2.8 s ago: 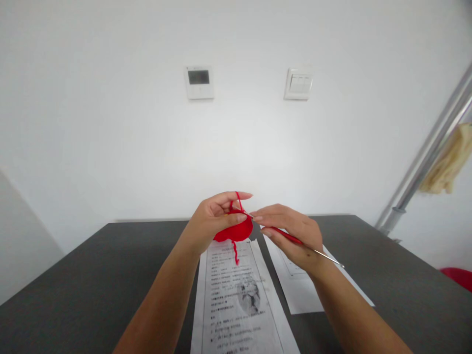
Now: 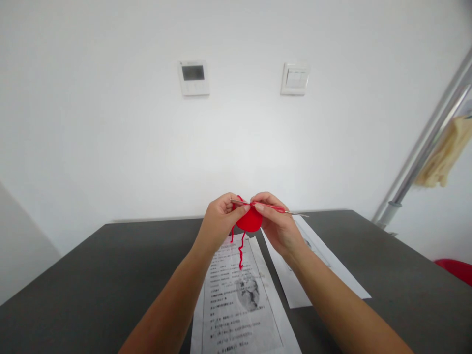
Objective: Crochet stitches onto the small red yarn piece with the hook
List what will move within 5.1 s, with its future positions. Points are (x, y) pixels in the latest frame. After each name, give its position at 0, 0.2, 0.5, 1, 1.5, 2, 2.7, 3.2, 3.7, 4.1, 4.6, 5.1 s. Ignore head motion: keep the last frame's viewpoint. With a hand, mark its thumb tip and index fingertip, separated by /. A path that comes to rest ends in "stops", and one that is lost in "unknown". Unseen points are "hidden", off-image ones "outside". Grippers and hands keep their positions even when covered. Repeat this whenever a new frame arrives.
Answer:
small red crochet piece: (250, 219) (249, 218) (264, 204) (303, 185) (288, 187) (250, 219) (265, 230) (258, 236) (255, 245) (246, 250) (233, 235) (249, 245)
red-handled crochet hook: (275, 208) (272, 209) (281, 198) (311, 185) (300, 187) (263, 215) (280, 230) (272, 233) (267, 241) (267, 238) (260, 249) (258, 256)
red yarn ball: (219, 232) (219, 232) (219, 232) (224, 229) (232, 223) (232, 223) (238, 232) (225, 215) (222, 218) stops
left hand: (256, 207)/(245, 210) (253, 206)/(245, 208) (238, 194)/(236, 195) (233, 219)/(230, 217) (223, 196)/(223, 196) (255, 210)/(251, 220) (243, 229)/(248, 220) (230, 229)/(241, 223) (257, 237)/(252, 245) (245, 247)/(241, 251) (231, 229)/(230, 230) (235, 233)/(237, 240)
right hand: (254, 205)/(255, 202) (251, 206)/(254, 203) (263, 195)/(267, 192) (303, 177)/(309, 173) (287, 182)/(293, 178) (248, 211)/(250, 210) (269, 224)/(270, 223) (262, 229)/(263, 229) (254, 237)/(252, 238) (256, 234)/(253, 235) (257, 246)/(252, 245) (250, 237)/(251, 245)

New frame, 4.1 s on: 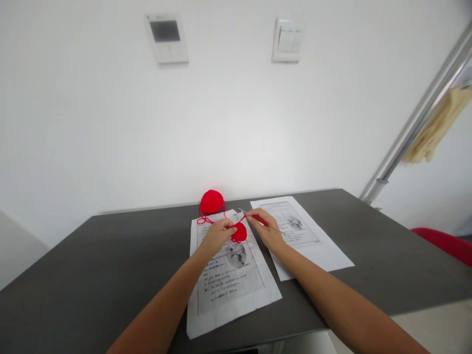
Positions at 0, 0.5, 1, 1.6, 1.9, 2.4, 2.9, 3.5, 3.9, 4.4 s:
small red crochet piece: (239, 232) (226, 218) (242, 226) (241, 233) (244, 230) (239, 234) (247, 234) (241, 234) (244, 236) (241, 230)
red-handled crochet hook: (260, 219) (253, 230) (250, 240) stops
left hand: (238, 229)/(234, 233) (224, 213)/(223, 214) (228, 216)/(229, 223) (239, 222)/(234, 231) (243, 216)/(238, 229) (240, 220)/(229, 230) (249, 224)/(240, 232) (245, 219)/(233, 234) (246, 222)/(238, 232) (239, 216)/(234, 227)
right hand: (248, 216)/(245, 218) (250, 228)/(245, 226) (243, 219)/(244, 227) (240, 223)/(243, 230) (246, 217)/(249, 228) (238, 225)/(243, 232) (245, 218)/(251, 233) (242, 225)/(248, 234) stops

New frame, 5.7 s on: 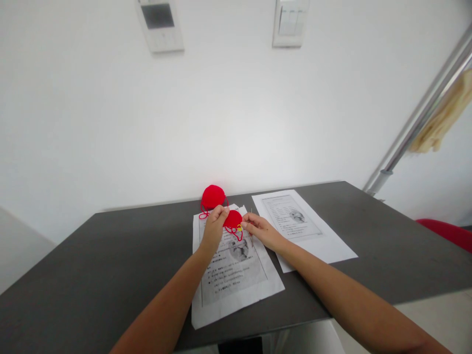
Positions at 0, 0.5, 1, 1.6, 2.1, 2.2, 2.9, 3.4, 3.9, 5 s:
small red crochet piece: (233, 219) (236, 223) (241, 228) (238, 231) (235, 219) (240, 220) (238, 214) (242, 214) (240, 214) (242, 221)
left hand: (231, 206)/(225, 219) (234, 205)/(231, 219) (246, 214)/(237, 226) (244, 217)/(233, 227) (234, 207)/(229, 221) (240, 210)/(233, 224) (234, 205)/(232, 224) (245, 215)/(240, 226) (245, 220)/(239, 231) (256, 228)/(246, 239)
right hand: (239, 223)/(244, 229) (240, 221)/(247, 229) (244, 216)/(250, 230) (242, 223)/(246, 232) (241, 216)/(246, 226) stops

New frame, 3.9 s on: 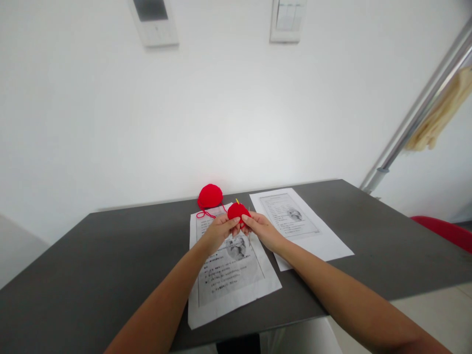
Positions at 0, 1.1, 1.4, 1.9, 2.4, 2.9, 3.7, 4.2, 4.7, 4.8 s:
small red crochet piece: (237, 213) (239, 220) (240, 218) (240, 213) (237, 216) (239, 218) (236, 223) (240, 217) stops
left hand: (243, 218)/(237, 230) (253, 227)/(243, 238) (250, 223)/(240, 236) (237, 208)/(233, 232) (244, 218)/(234, 227) (251, 227)/(239, 236) (237, 209)/(235, 220) (236, 209)/(232, 221) (237, 207)/(234, 223) (244, 216)/(238, 226)
right hand: (240, 216)/(240, 227) (240, 213)/(244, 229) (241, 211)/(243, 228) (240, 217)/(240, 226) (246, 209)/(248, 219) (243, 211)/(248, 222) (241, 217)/(245, 228) (243, 213)/(243, 223) (242, 213)/(237, 218) (244, 211)/(242, 222)

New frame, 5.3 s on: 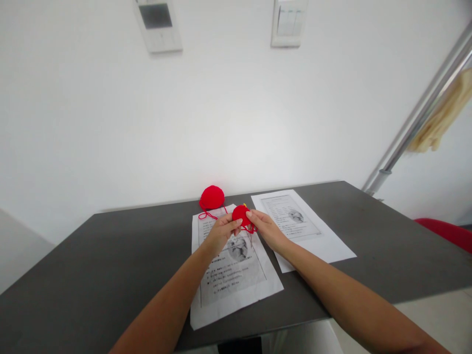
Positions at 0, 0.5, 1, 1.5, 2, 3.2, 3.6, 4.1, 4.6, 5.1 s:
small red crochet piece: (241, 215) (240, 219) (234, 245) (234, 245) (234, 245) (214, 250) stops
red yarn ball: (212, 199) (212, 199) (212, 199) (211, 197) (261, 191) (272, 184) (256, 192) (271, 188) (249, 200) (269, 191)
left hand: (246, 220)/(242, 225) (228, 210)/(224, 215) unknown
right hand: (246, 211)/(247, 223) (242, 214)/(249, 228) (234, 218)/(234, 217) (212, 192)/(214, 187) (269, 187)/(264, 187) (285, 178)/(276, 173) (266, 187)/(262, 179) (279, 184)/(273, 180) (258, 193)/(253, 189) (276, 188)/(269, 182)

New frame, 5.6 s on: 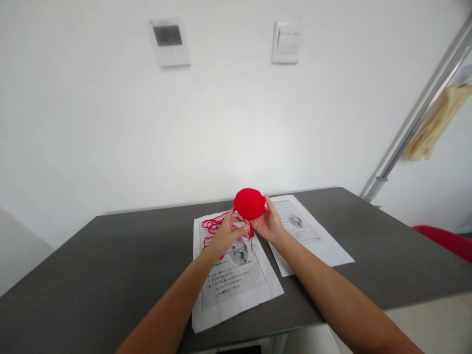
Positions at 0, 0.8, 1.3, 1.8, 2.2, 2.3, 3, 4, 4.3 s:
red yarn ball: (249, 204) (248, 211) (264, 208) (258, 205) (244, 216) (238, 211) (258, 205) (251, 203) (260, 197)
left hand: (246, 227)/(242, 211) (230, 223)/(226, 201) (214, 205)/(215, 209) (183, 204)/(180, 199) (242, 230)/(239, 210) (242, 228)/(239, 216) (197, 207)/(192, 200) (236, 218)/(234, 223) (221, 206)/(220, 212)
right hand: (259, 195)/(251, 192) (256, 198)/(238, 203) (270, 192)/(253, 196) (263, 197)/(255, 197) (250, 203)/(247, 202) (250, 204)/(247, 199) (262, 198)/(255, 197) (256, 200)/(253, 194) (263, 197)/(269, 184)

